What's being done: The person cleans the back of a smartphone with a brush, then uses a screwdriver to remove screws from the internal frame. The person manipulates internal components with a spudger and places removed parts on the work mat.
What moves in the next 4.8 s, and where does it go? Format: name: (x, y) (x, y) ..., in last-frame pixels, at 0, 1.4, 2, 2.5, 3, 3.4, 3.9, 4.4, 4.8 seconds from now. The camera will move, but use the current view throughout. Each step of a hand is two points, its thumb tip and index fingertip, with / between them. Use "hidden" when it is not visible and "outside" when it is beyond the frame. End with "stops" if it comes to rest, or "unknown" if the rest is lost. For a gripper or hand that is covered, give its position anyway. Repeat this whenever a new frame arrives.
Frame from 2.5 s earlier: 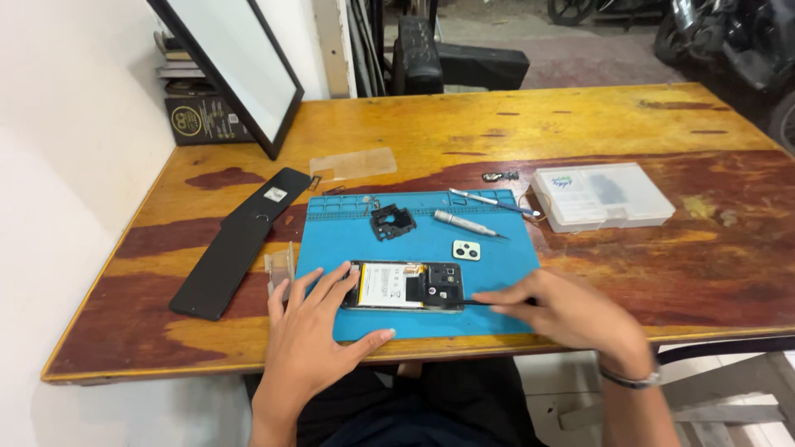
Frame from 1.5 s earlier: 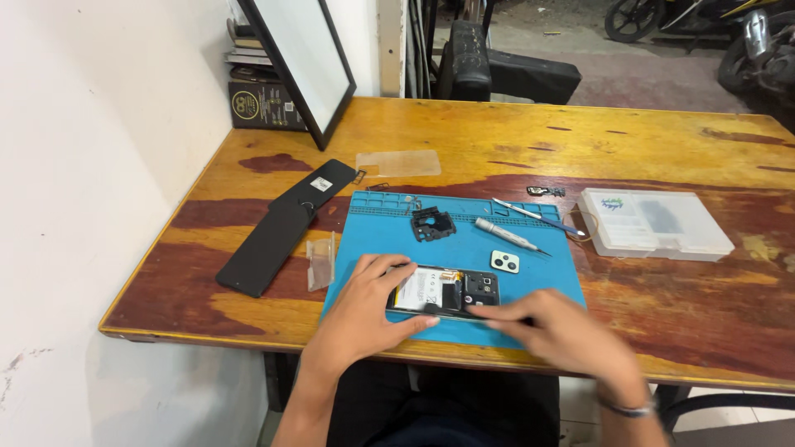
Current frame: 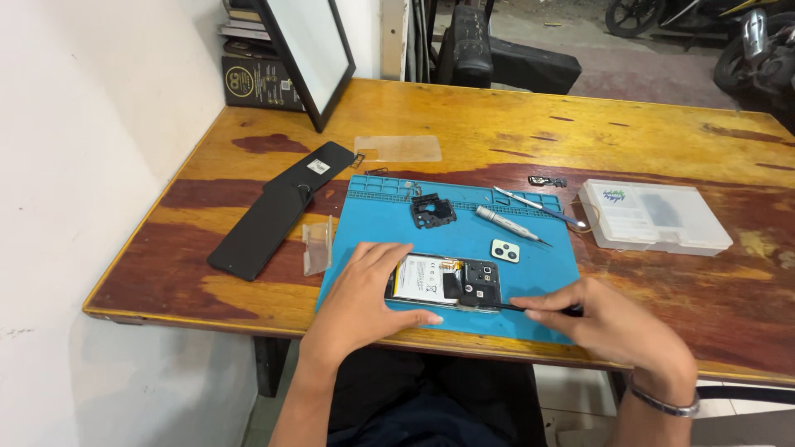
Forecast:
black cleaning brush: (547, 309) (540, 313) (524, 201) hidden hidden hidden hidden hidden (578, 262)
silver precision screwdriver: (511, 225) (511, 225) (511, 225) (503, 203) (511, 196) (494, 221) (499, 229) (495, 232) (502, 238)
right hand: (516, 321)/(497, 304) (539, 328)/(522, 313) (516, 236)/(510, 203) (508, 220)/(500, 183) (503, 212)/(520, 167) (490, 229)/(503, 187) (482, 232)/(515, 194) (482, 244)/(514, 206) (481, 233)/(519, 207)

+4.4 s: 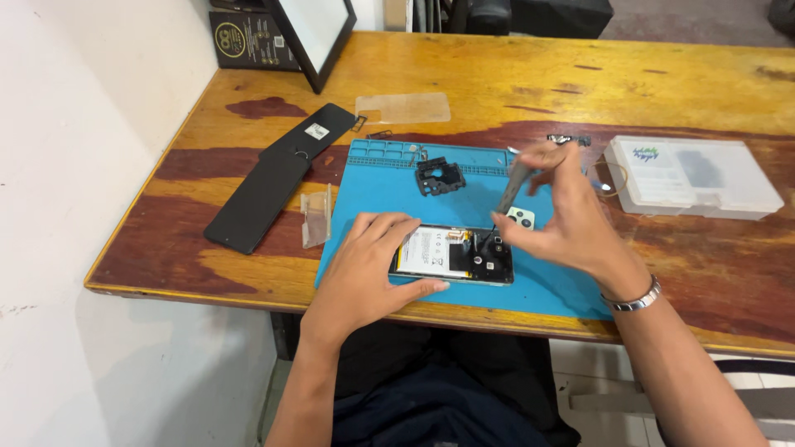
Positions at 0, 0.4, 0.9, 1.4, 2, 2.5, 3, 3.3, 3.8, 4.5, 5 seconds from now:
silver precision screwdriver: (508, 196) (516, 202) (501, 210) (507, 202) (512, 195) (532, 179) (537, 179) (544, 174) (547, 172) (514, 190) (500, 197)
left hand: (444, 292)/(415, 225) (440, 291)/(415, 225) (440, 292)/(416, 225) (440, 291)/(416, 226) (442, 293)/(418, 229) (514, 296)/(489, 233) (513, 281)/(486, 237) (465, 234)/(468, 228) (478, 236)/(469, 226) (429, 224)/(438, 204) (426, 230)/(444, 214)
right hand: (494, 210)/(530, 167) (493, 198)/(536, 168) (490, 218)/(521, 177) (494, 210)/(521, 164) (501, 197)/(532, 164) (522, 169)/(564, 155) (521, 168)/(562, 155) (529, 159)/(571, 147) (536, 156)/(578, 146) (502, 185)/(536, 160) (486, 193)/(521, 168)

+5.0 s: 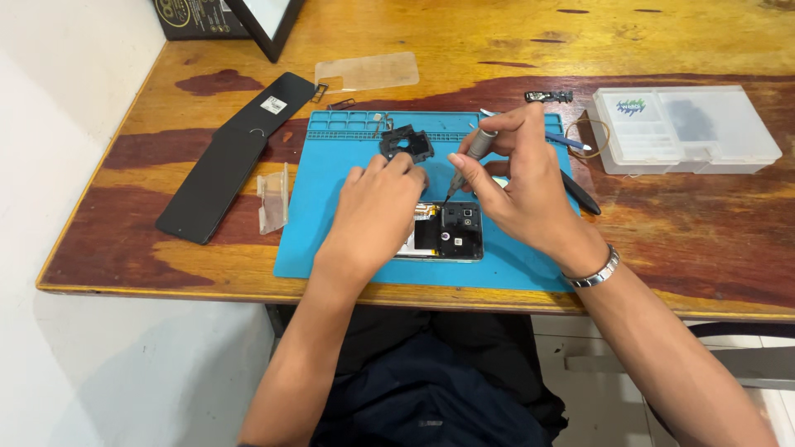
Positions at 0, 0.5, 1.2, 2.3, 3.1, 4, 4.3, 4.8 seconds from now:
silver precision screwdriver: (470, 161) (459, 168) (455, 172) (454, 198) (480, 160) (464, 215) (457, 217) (471, 208)
opened smartphone with exposed battery: (414, 230) (414, 230) (414, 230) (416, 260) (413, 256) stops
left hand: (399, 202)/(418, 183) (416, 191)/(421, 181) (397, 184)/(403, 175) (406, 216)/(400, 207) (407, 211)/(398, 210) stops
right hand: (456, 159)/(492, 128) (439, 171)/(470, 137) (440, 176)/(472, 135) (443, 209)/(468, 150) (467, 168)/(489, 122) (456, 235)/(454, 221) (462, 228)/(451, 214) (461, 227)/(455, 213)

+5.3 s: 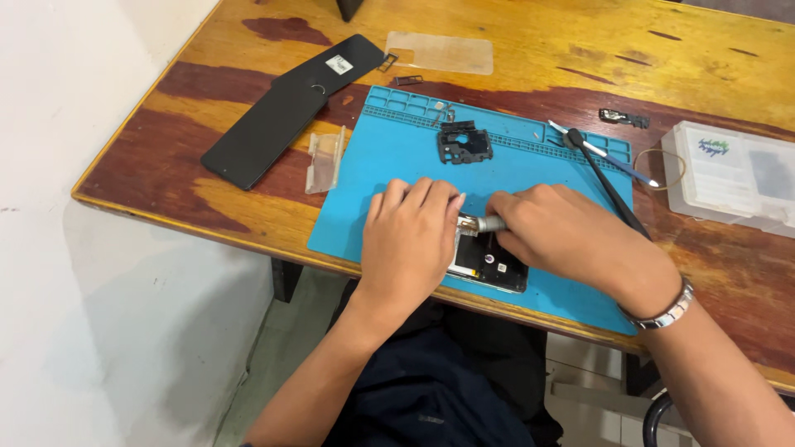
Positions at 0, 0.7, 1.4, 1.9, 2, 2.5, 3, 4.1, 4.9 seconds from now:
silver precision screwdriver: (493, 223) (511, 224) (517, 218) (538, 173) (534, 172) (525, 176) (515, 183) (501, 210) (499, 241)
left hand: (462, 204)/(452, 201) (460, 204)/(451, 203) (459, 203)/(450, 203) (460, 204)/(451, 204) (462, 204)/(450, 203) (467, 205)/(452, 206) (464, 206)/(450, 203) (463, 216)/(449, 214) (466, 223)/(471, 208)
right hand: (506, 237)/(508, 223) (496, 239)/(493, 220) (506, 232)/(503, 215) (531, 173)/(556, 121) (524, 173)/(560, 134) (520, 177)/(553, 146) (493, 195)/(527, 129) (491, 233)/(509, 175) (491, 278)/(509, 221)

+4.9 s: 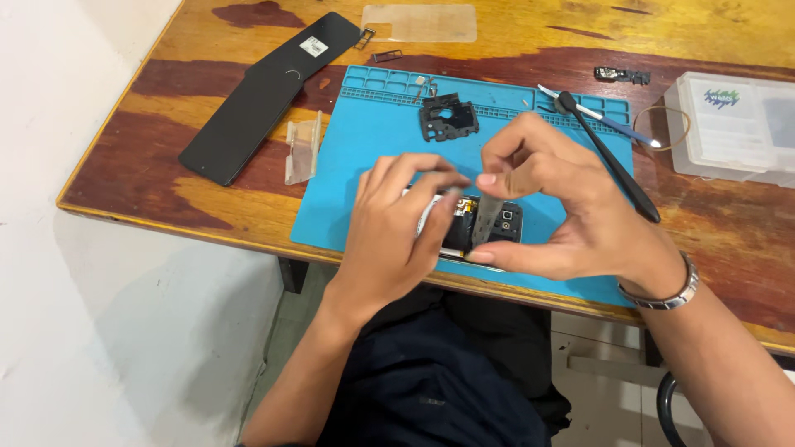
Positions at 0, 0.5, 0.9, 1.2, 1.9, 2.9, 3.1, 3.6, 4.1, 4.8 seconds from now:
silver precision screwdriver: (486, 217) (491, 228) (488, 223) (479, 209) (475, 214) (510, 197) (508, 199) (554, 221) (576, 243) (574, 216)
left hand: (453, 201)/(458, 185) (424, 234)/(469, 233) (414, 212)/(443, 234) (397, 200)/(422, 234) (417, 199)/(447, 201) (441, 212)/(462, 218) (446, 215)/(461, 219) (455, 217)/(470, 223) (508, 246)/(501, 221) (521, 271)/(500, 186)
right hand: (480, 257)/(494, 196) (501, 247)/(504, 206) (485, 249)/(502, 209) (460, 228)/(488, 193) (455, 236)/(461, 183) (494, 204)/(520, 186) (490, 210)/(518, 188) (516, 200)/(569, 210) (533, 240)/(593, 194) (555, 224)/(595, 180)

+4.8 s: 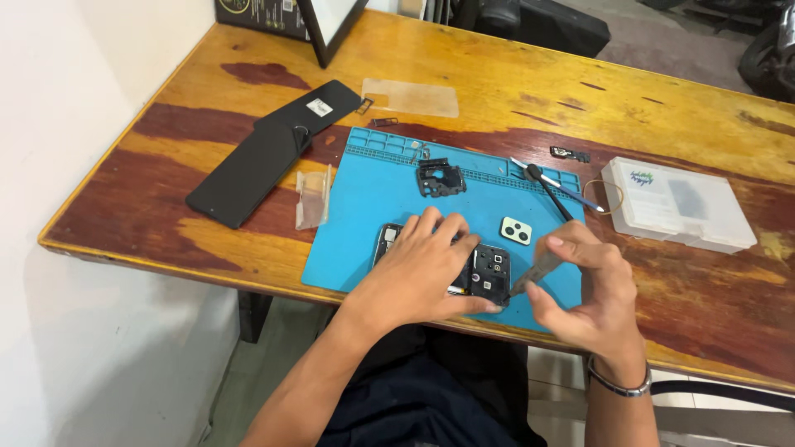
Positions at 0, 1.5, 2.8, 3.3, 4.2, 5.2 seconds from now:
silver precision screwdriver: (539, 269) (560, 229) (546, 241) (554, 250) (551, 251) (514, 251)
left hand: (496, 317)/(475, 241) (483, 300)/(467, 227) (491, 311)/(469, 236) (490, 314)/(468, 235) (487, 312)/(467, 235) (360, 254)/(378, 244)
right hand: (522, 275)/(555, 240) (537, 242)/(586, 202) (524, 248)/(581, 217) (530, 256)/(588, 233) (530, 255)/(589, 234) (506, 257)/(555, 225)

